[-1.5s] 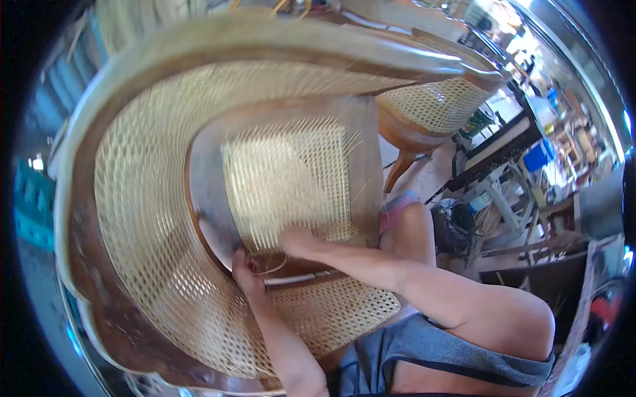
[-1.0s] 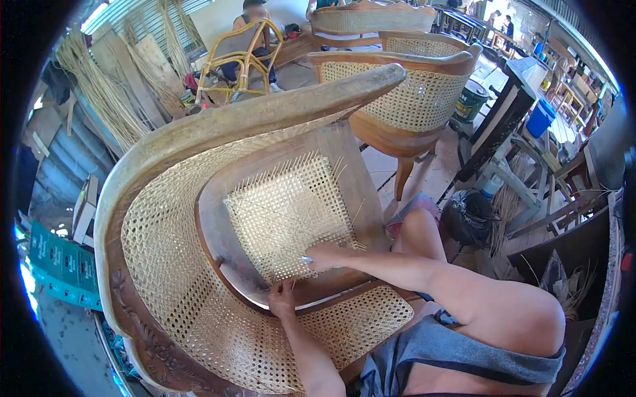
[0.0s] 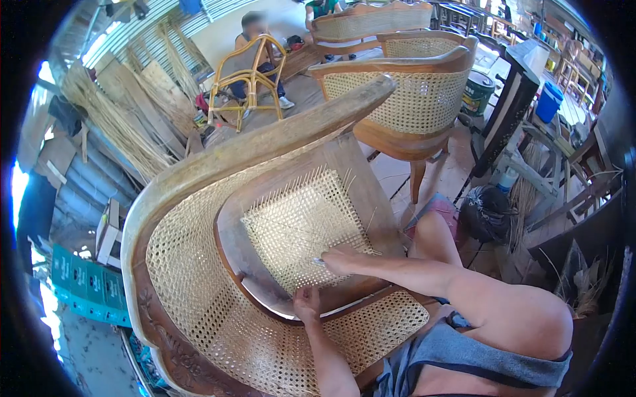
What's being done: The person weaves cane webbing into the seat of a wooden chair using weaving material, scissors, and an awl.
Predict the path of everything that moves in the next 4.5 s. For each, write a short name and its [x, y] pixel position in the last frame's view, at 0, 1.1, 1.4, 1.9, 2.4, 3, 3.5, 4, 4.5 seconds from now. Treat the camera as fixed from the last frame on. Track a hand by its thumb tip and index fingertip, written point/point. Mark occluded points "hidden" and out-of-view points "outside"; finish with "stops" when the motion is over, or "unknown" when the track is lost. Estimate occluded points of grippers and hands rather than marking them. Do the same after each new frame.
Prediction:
small metal awl with pale blue handle: [318, 261] hidden hidden hidden hidden hidden [369, 228] [346, 261] [333, 234]
right hand: [335, 264]/[333, 263] [417, 54]/[412, 49] [423, 51]/[418, 43] [413, 44]/[406, 26] [415, 43]/[414, 39] [412, 51]/[404, 38] [364, 246]/[363, 242] [324, 275]/[322, 272] [337, 233]/[335, 229]

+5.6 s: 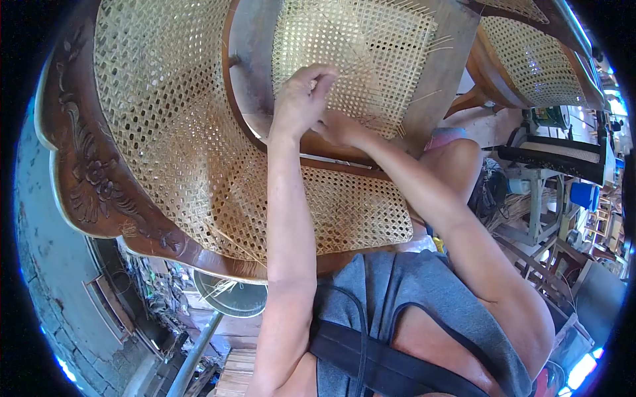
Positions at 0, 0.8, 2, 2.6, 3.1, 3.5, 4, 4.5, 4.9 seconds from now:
small metal awl with pale blue handle: hidden hidden [363, 107] [359, 116] [355, 123] [352, 126] [355, 123] [351, 102] [350, 98]
long thin cane strand: [320, 87] [316, 132] [288, 135] [322, 118] [326, 115] [325, 117] [324, 116] [288, 138] [290, 137]
left hand: [330, 76]/[334, 72] [306, 114]/[301, 115] [335, 101]/[335, 96] [315, 109]/[313, 110] [322, 111]/[320, 111] [319, 109]/[317, 107] [323, 112]/[321, 111] stops
right hand: [311, 122]/[312, 120] [332, 120]/[336, 119] [351, 97]/[362, 100] [337, 115]/[339, 113] [339, 113]/[342, 112] [338, 116]/[341, 119] [337, 113]/[341, 115] [349, 109]/[356, 109] [357, 108]/[363, 104]

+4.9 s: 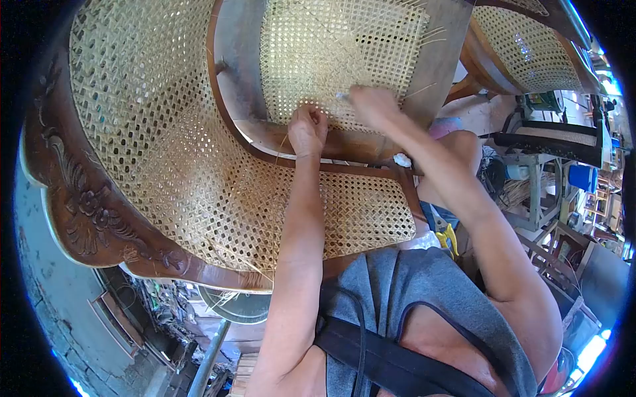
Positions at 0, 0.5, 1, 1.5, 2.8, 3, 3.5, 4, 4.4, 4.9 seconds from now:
small metal awl with pale blue handle: [343, 96] [342, 100] [365, 86] [413, 57] [329, 105] [327, 106] [364, 112] [356, 109] [350, 106] [343, 103]
long thin cane strand: [284, 141] [310, 114] [282, 151] [280, 153] [327, 123] [327, 122] [328, 122] [317, 126] [342, 116] [283, 143]
left hand: [319, 111]/[313, 111] [291, 114]/[294, 117] [307, 117]/[306, 117] [312, 117]/[309, 116] [317, 109]/[314, 109] [317, 105]/[314, 104] [316, 108]/[317, 102] [296, 101]/[298, 104] [323, 104]/[320, 97] [323, 102]/[318, 103]
right hand: [351, 106]/[357, 102] [332, 111]/[334, 111] [379, 85]/[371, 82] [423, 61]/[416, 55] [344, 111]/[344, 109] [341, 112]/[343, 109] [334, 105]/[348, 112] [337, 105]/[339, 106] [367, 100]/[375, 105] [347, 105]/[354, 108]

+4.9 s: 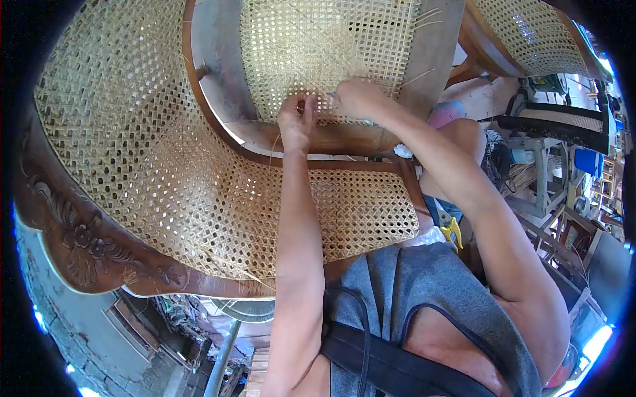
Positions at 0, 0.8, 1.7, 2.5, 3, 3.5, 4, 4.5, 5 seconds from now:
small metal awl with pale blue handle: [335, 97] hidden [312, 101] [437, 55] [346, 90] [354, 99] [362, 108] [409, 110] [348, 84]
long thin cane strand: [274, 144] [275, 143] [282, 140] [396, 50] [275, 147] [275, 144] [274, 141] [347, 84] [279, 135]
left hand: [313, 97]/[308, 99] [320, 100]/[316, 97] [315, 107]/[310, 104] [393, 62]/[390, 62] [319, 92]/[312, 90] [318, 93]/[309, 94] [319, 94]/[314, 94] [337, 88]/[330, 82] [328, 85]/[328, 85]
right hand: [338, 99]/[347, 101] [329, 95]/[338, 96] [316, 103]/[319, 101] [409, 27]/[403, 33] [355, 96]/[358, 99] [345, 97]/[342, 96] [342, 96]/[347, 91] [368, 81]/[381, 87] [351, 84]/[361, 88]

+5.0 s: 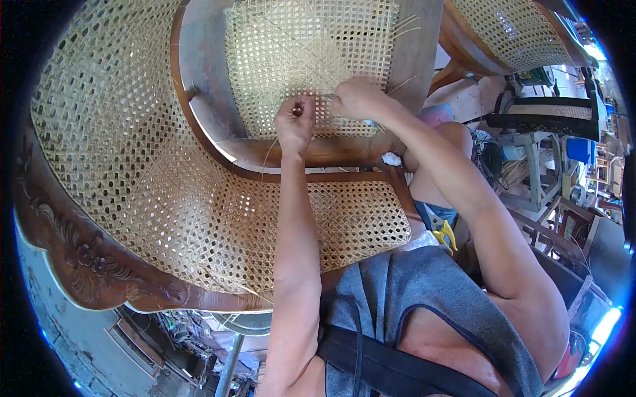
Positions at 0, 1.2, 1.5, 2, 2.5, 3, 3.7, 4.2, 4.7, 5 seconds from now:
small metal awl with pale blue handle: [332, 97] [348, 88] [352, 86] [349, 62] [388, 54] [338, 92] [343, 91] [345, 91] [346, 91] [354, 94]
long thin cane strand: [268, 152] [331, 95] [271, 153] [280, 148] [297, 143] [268, 155] [265, 158] [334, 89] [271, 148] [269, 151]
left hand: [313, 100]/[313, 100] [315, 109]/[305, 102] [315, 110]/[308, 109] [313, 113]/[311, 113] [354, 75]/[349, 76] [312, 92]/[304, 93] [314, 94]/[308, 95] [320, 98]/[312, 91] [325, 89]/[324, 90] [323, 89]/[319, 89]
right hand: [335, 98]/[345, 101] [361, 88]/[372, 95] [341, 90]/[338, 89] [351, 76]/[351, 68] [378, 58]/[383, 50] [346, 96]/[350, 97] [339, 88]/[350, 93] [349, 80]/[363, 83] [349, 90]/[357, 92] [345, 94]/[346, 91]

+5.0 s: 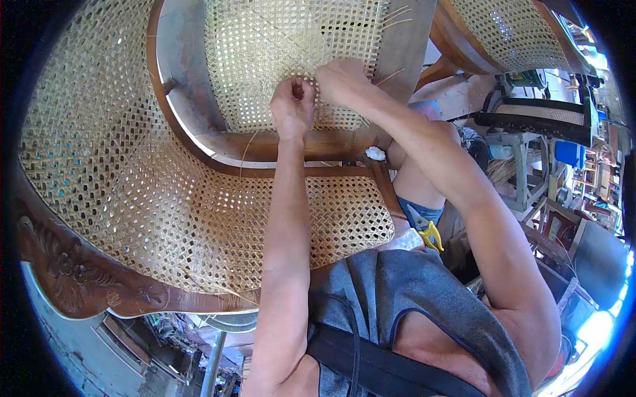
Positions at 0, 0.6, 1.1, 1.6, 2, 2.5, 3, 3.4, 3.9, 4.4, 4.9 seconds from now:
small metal awl with pale blue handle: [338, 88] [355, 95] [368, 102] [357, 61] [374, 47] [402, 27] [326, 74] [329, 73] [334, 71] [338, 70] hidden
long thin cane strand: [247, 146] hidden hidden [254, 142] [250, 145] [252, 147] [246, 148] [246, 150] [348, 58] [249, 144] [249, 145]
left hand: [306, 81]/[302, 82] [311, 90]/[304, 81] [309, 95]/[298, 80] [304, 92]/[302, 90] [305, 92]/[300, 88] [331, 51]/[335, 55] [309, 79]/[301, 81] [311, 80]/[307, 82] [331, 77]/[320, 65] [320, 72]/[316, 74] [320, 71]/[318, 74]
right hand: [329, 88]/[330, 84] [329, 86]/[329, 86] [339, 70]/[341, 70] [345, 69]/[341, 61] [337, 77]/[336, 69] [383, 24]/[376, 27] [339, 79]/[342, 78] [338, 82]/[339, 78] [369, 59]/[381, 64] [351, 74]/[354, 73] [349, 78]/[348, 73]

